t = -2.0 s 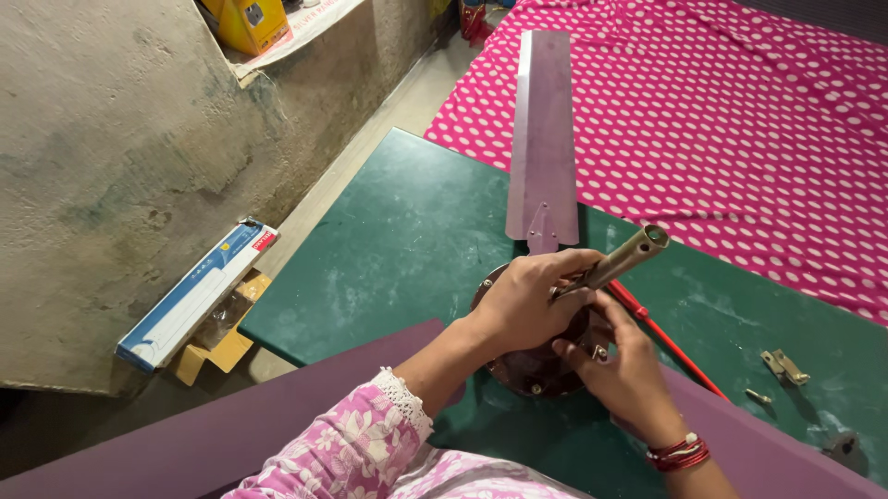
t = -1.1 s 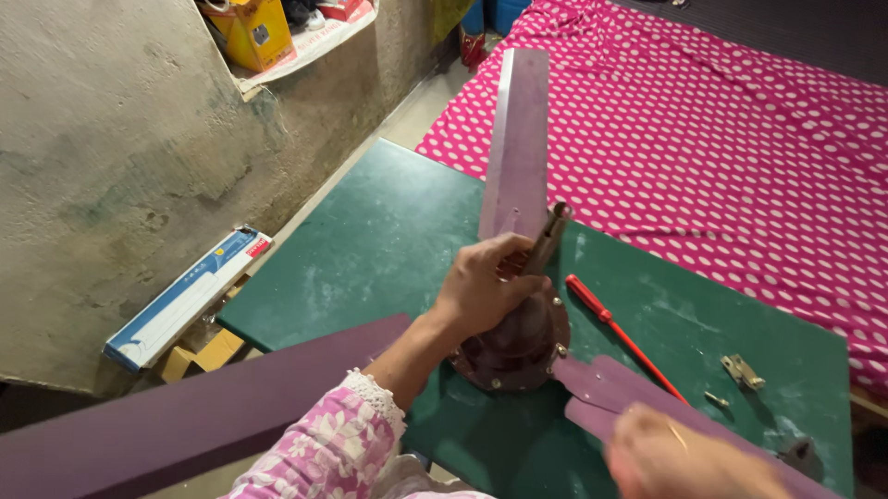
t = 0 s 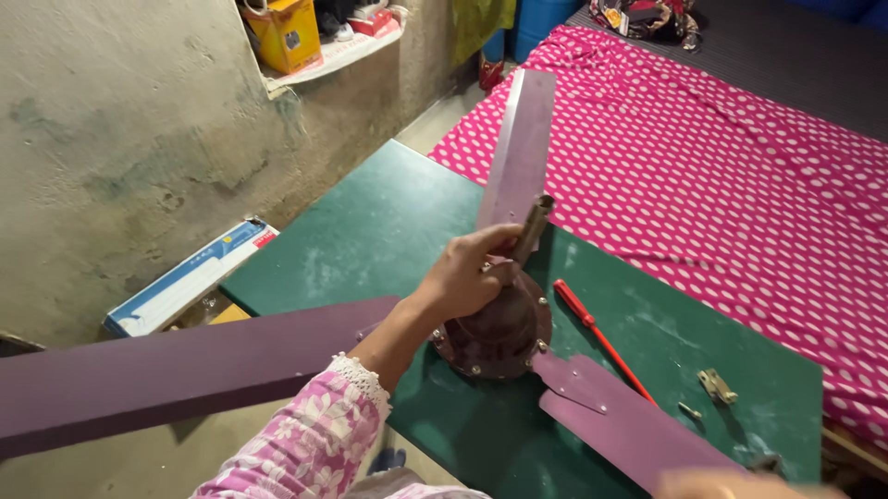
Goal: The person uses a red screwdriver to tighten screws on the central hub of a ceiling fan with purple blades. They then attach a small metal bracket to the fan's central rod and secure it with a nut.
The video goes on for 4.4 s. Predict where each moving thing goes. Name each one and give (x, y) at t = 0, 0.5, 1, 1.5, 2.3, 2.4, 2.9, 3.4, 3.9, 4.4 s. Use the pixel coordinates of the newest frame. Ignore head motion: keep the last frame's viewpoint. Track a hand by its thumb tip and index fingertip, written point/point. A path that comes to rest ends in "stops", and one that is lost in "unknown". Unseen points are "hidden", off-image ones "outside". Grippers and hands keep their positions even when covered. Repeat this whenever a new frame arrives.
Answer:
ceiling fan with purple blades: (491, 322) (474, 316) (481, 330) (482, 330) (481, 329) (480, 329) (478, 326) (482, 322) (479, 316) (478, 315)
left hand: (515, 270)/(523, 228) (521, 280)/(505, 224) (467, 336)/(468, 259) (473, 357)/(474, 273) (473, 357)/(478, 261) (478, 356)/(491, 261) (489, 346)/(496, 271) (486, 345)/(482, 255) (503, 297)/(506, 276) (504, 295)/(505, 271)
right hand: (626, 395)/(618, 368) (541, 297)/(535, 285) (534, 330)/(538, 318) (496, 353)/(527, 309) (471, 342)/(511, 286) (470, 341)/(497, 286) (479, 342)/(500, 281) (504, 320)/(553, 264) (490, 296)/(500, 266) (489, 296)/(497, 267)

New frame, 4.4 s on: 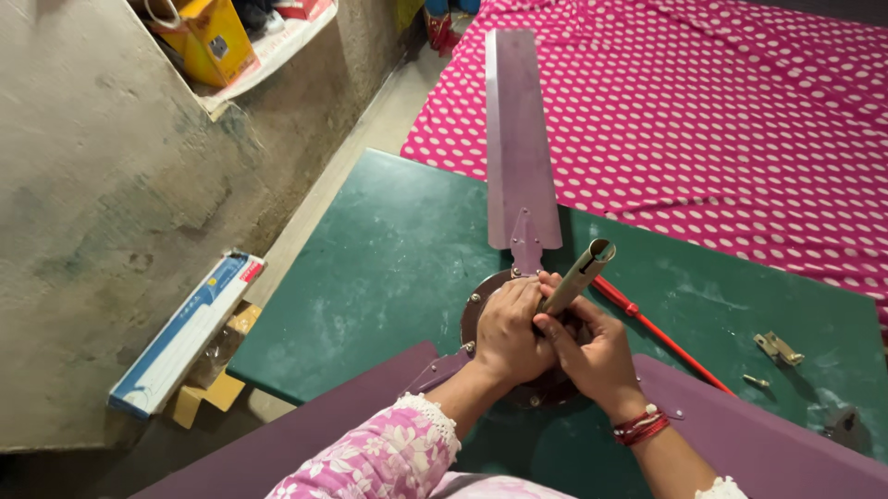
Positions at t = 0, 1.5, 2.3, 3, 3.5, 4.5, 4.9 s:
ceiling fan with purple blades: (533, 345) (531, 350) (530, 352) (536, 350) (536, 324) (530, 339) (533, 328)
left hand: (557, 318)/(552, 291) (639, 261)/(596, 293) (634, 254)/(598, 289) (649, 266)/(600, 298) (581, 298)/(561, 271) (567, 302)/(551, 282) (568, 302)/(557, 283)
right hand: (540, 321)/(540, 286) (621, 342)/(656, 308) (586, 475)/(624, 364) (610, 462)/(658, 359) (637, 394)/(641, 309) (603, 460)/(602, 347) (630, 420)/(635, 327)

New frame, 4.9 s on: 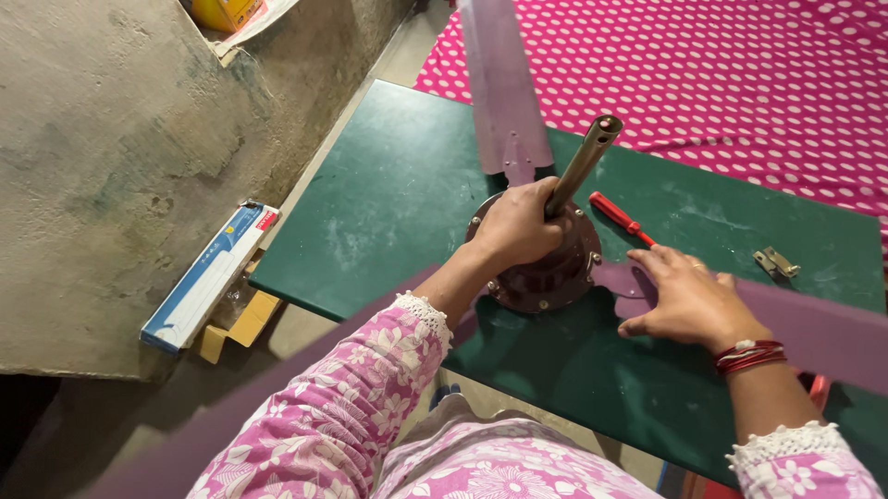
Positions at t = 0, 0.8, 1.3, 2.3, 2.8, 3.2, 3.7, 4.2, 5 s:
small metal bolt with nut: (755, 300) (755, 300) (755, 300) (755, 300) (755, 300) (751, 302) (749, 304) (739, 294) (703, 292)
left hand: (567, 219)/(558, 203) (567, 226)/(573, 207) (616, 211)/(600, 204) (629, 178)/(587, 206) (633, 174)/(590, 202) (626, 172)/(584, 200) (617, 171)/(581, 204) (612, 291)/(547, 210) (555, 327)/(494, 226)
right hand: (626, 337)/(635, 254) (613, 341)/(632, 264) (573, 396)/(600, 287) (724, 404)/(706, 322) (685, 363)/(681, 319) (716, 302)/(714, 281) (755, 309)/(758, 306) (752, 306)/(735, 297) (716, 299)/(699, 283)

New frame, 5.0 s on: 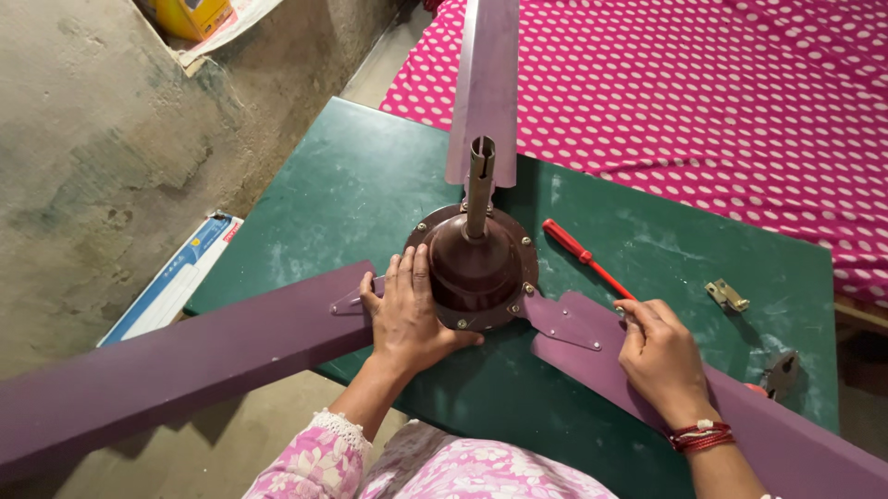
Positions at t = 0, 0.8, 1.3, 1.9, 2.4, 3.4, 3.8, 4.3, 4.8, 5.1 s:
small metal bolt with nut: (622, 313) (530, 327) (566, 312) (590, 297) (591, 296) (596, 285) stops
left hand: (481, 344)/(421, 243) (523, 337)/(537, 314) (566, 307)/(571, 298) (582, 296)/(588, 285) (581, 295)/(588, 287) (586, 292)/(588, 283) (581, 288)/(584, 279) (582, 288)/(581, 280) (586, 296)/(588, 276) (589, 291)/(589, 278)
right hand: (635, 320)/(621, 304) (561, 338)/(558, 325) (588, 309)/(589, 296) (608, 300)/(595, 299) (609, 295)/(612, 286) (610, 284)/(606, 282) (618, 281)/(609, 281) (616, 279)/(603, 281) (612, 288)/(614, 283) (617, 291)/(622, 280)

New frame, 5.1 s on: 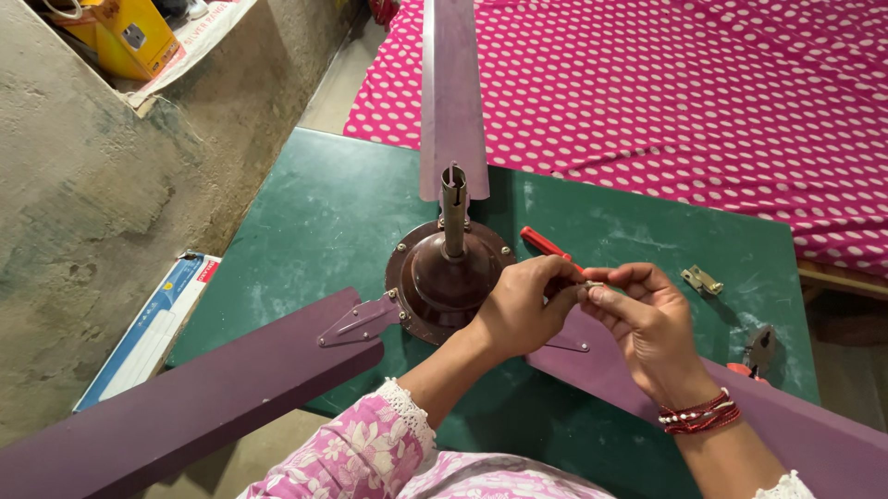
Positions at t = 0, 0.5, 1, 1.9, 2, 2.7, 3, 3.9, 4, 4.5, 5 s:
small metal bolt with nut: (590, 286) (586, 291) (586, 292) hidden hidden hidden (588, 306) stops
left hand: (581, 292)/(579, 278) (577, 300)/(580, 291) (575, 305)/(578, 291) (578, 295)/(565, 288) (577, 293)/(565, 288) (581, 283)/(582, 303) (573, 280)/(568, 314) (577, 303)/(569, 305) (580, 303)/(572, 304) (578, 303)/(566, 308) (575, 291)/(560, 314)
right hand: (609, 288)/(612, 276) (601, 287)/(597, 282) (599, 289)/(581, 305) (592, 285)/(581, 316) (588, 284)/(579, 316) (589, 301)/(579, 315) (583, 315)/(592, 299) (593, 312)/(587, 298) (591, 314)/(587, 298) (593, 313)/(593, 303) (590, 313)/(586, 296)

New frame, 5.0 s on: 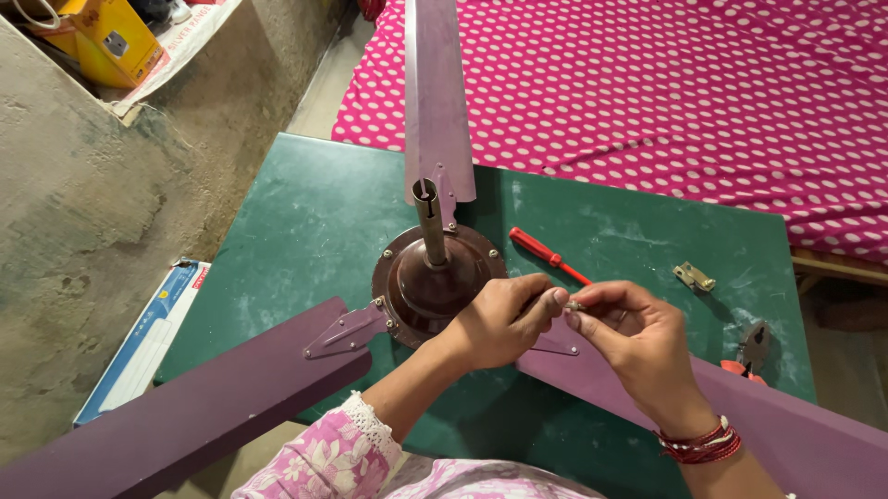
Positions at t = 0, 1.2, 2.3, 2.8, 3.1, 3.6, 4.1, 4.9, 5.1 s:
small metal bolt with nut: (572, 305) (563, 296) (561, 308) stops

